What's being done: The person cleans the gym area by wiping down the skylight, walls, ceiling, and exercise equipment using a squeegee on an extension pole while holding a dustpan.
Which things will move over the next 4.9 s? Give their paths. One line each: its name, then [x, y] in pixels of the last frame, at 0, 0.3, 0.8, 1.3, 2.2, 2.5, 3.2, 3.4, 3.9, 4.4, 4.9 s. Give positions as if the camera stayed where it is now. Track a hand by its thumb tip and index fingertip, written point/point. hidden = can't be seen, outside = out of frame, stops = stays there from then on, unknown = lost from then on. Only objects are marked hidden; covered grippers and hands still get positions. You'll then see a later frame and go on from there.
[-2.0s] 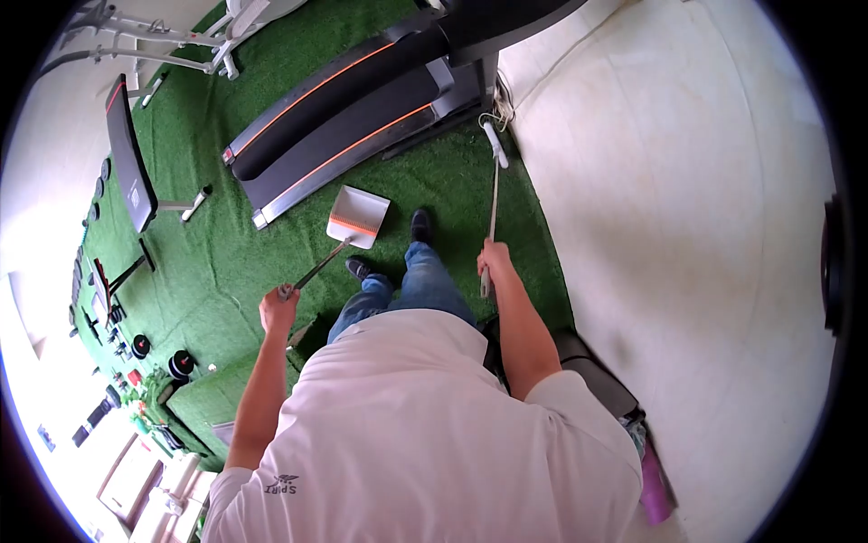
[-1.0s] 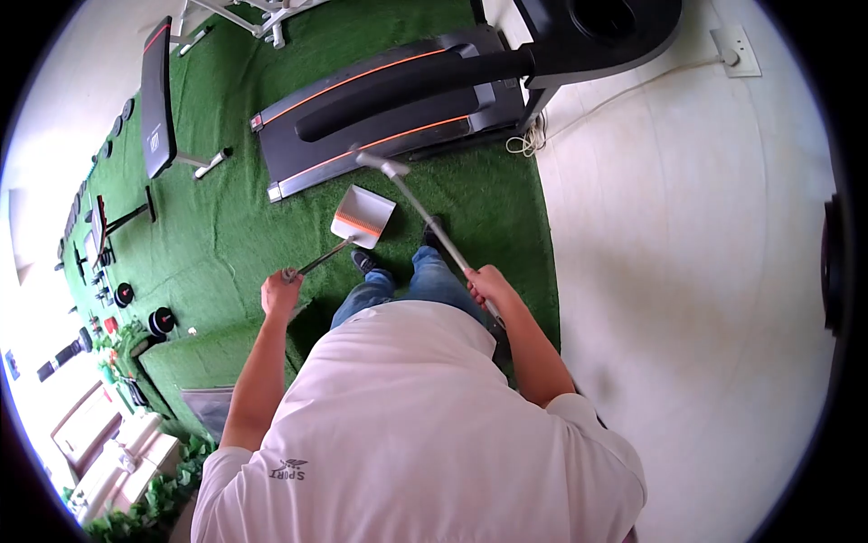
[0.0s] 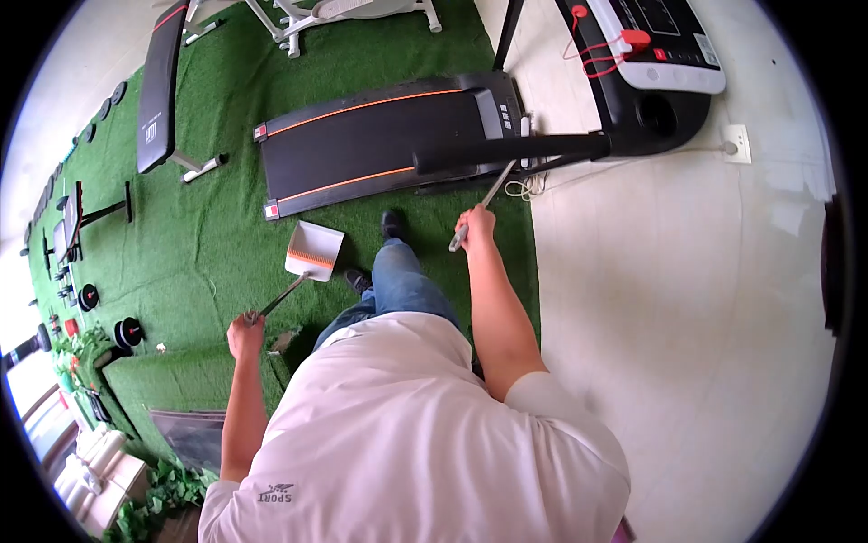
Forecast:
long-handled broom with white head: [498, 183] [468, 106] [509, 123] [499, 91] [350, 136] [395, 120] [209, 219] [244, 157] [242, 155] [260, 165] [337, 195]
white and orange long-handled dustpan: [311, 258] [314, 237] [314, 215] [317, 209] [292, 216] [261, 227] [189, 255] [181, 247] [175, 202] [166, 171] [194, 136]
left hand: [261, 314]/[251, 316] [246, 304]/[237, 307] [235, 273]/[228, 279] [233, 276]/[227, 282] [215, 292]/[210, 301] [201, 302]/[196, 310] [158, 315]/[157, 320] [151, 307]/[150, 313] [130, 259]/[126, 265] [120, 203]/[116, 203] [121, 161]/[116, 160]
right hand: [476, 199]/[471, 208] [463, 137]/[463, 148] [494, 152]/[492, 160] [481, 116]/[480, 119] [379, 164]/[385, 178] [399, 156]/[400, 173] [241, 223]/[246, 230] [264, 178]/[270, 190] [251, 175]/[254, 180] [248, 230]/[247, 243] [303, 241]/[288, 255]

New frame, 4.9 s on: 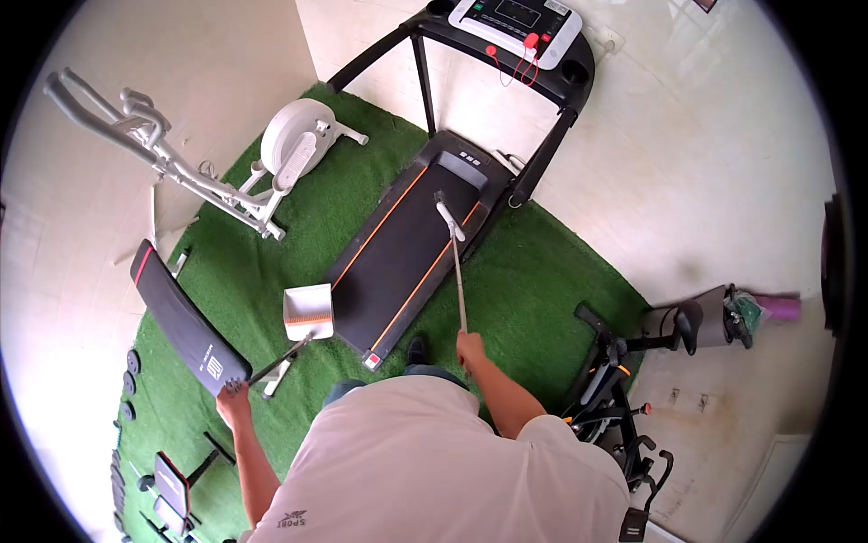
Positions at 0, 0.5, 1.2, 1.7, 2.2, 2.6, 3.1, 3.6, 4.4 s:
long-handled broom with white head: [458, 276] [433, 270] [399, 229] [349, 291] [301, 271] [268, 255] [238, 214] [242, 204] [267, 179]
white and orange long-handled dustpan: [308, 316] [272, 277] [243, 271] [236, 281] [211, 293] [191, 294] [195, 264] [211, 236] [219, 204]
left hand: [243, 381]/[234, 385] [218, 331]/[211, 334] [210, 307]/[205, 313] [209, 317]/[207, 324] [198, 316]/[196, 321] [176, 308]/[175, 313] [177, 287]/[174, 292] [180, 257]/[176, 263] [170, 227]/[163, 239]
right hand: [461, 325]/[458, 344] [442, 325]/[442, 346] [390, 342]/[392, 356] [375, 329]/[381, 338] [322, 309]/[326, 315] [283, 277]/[286, 284] [245, 237]/[247, 241] [254, 216]/[254, 221] [275, 189]/[275, 194]

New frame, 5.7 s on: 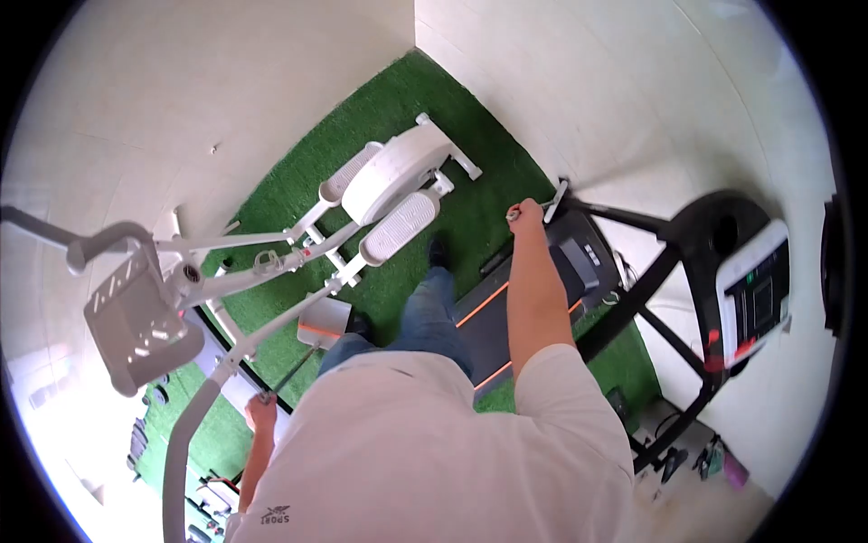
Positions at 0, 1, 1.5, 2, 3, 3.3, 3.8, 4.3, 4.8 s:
long-handled broom with white head: [542, 206] [478, 106] [416, 47] [395, 28] [396, 44] outside hidden outside hidden
white and orange long-handled dustpan: [321, 327] [339, 271] [344, 258] [345, 245] [340, 282] [337, 295] [333, 299] [330, 302] [327, 306]
left hand: [275, 393]/[266, 394] [298, 359]/[294, 363] [305, 342]/[296, 345] [308, 331]/[302, 333] [316, 360]/[314, 362] [302, 342]/[303, 343] [289, 329]/[288, 330] [299, 338]/[297, 340] [301, 345]/[296, 347]
right hand: [519, 200]/[522, 197] [458, 108]/[457, 109] [382, 36]/[383, 38] [372, 42]/[372, 44] [410, 66]/[414, 67] outside unknown

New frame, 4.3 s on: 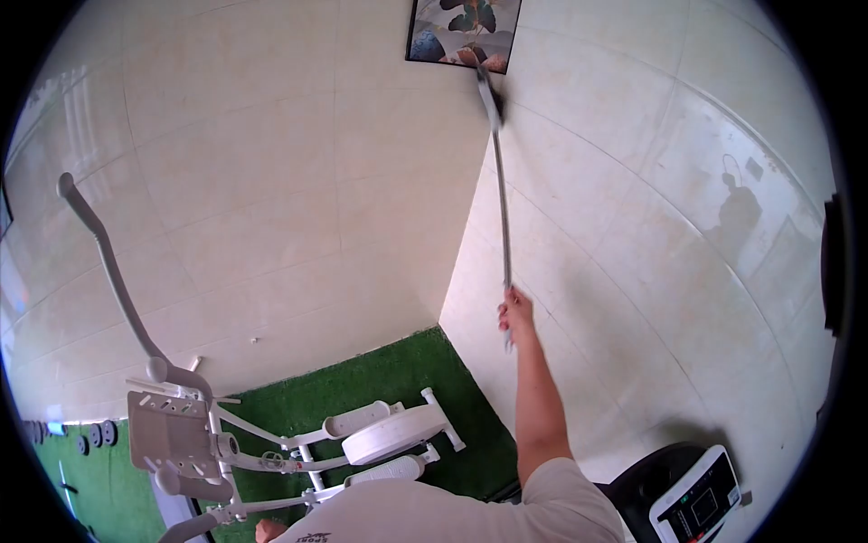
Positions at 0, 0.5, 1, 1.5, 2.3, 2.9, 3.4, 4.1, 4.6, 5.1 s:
long-handled broom with white head: [503, 206] [518, 193] [382, 378] [344, 391] [325, 372] [330, 368] [326, 365] [447, 327] [431, 245] [364, 84]
white and orange long-handled dustpan: [320, 511] [316, 513] [314, 515] [310, 515] [310, 497] [303, 503] [298, 492] hidden hidden hidden
left hand: [283, 524]/[278, 524] [283, 529]/[276, 528] [278, 527]/[273, 528] [282, 535]/[275, 538] [292, 535]/[287, 539] [290, 537]/[287, 541] [293, 539]/[289, 539] [294, 528]/[295, 534] unknown
right hand: [506, 288]/[503, 286] [510, 293]/[506, 289] [417, 427]/[415, 431] [365, 424]/[363, 436] [363, 391]/[374, 397] [361, 386]/[365, 386] [354, 377]/[357, 377] [452, 400]/[450, 404] [439, 401]/[448, 383] [405, 249]/[407, 219]

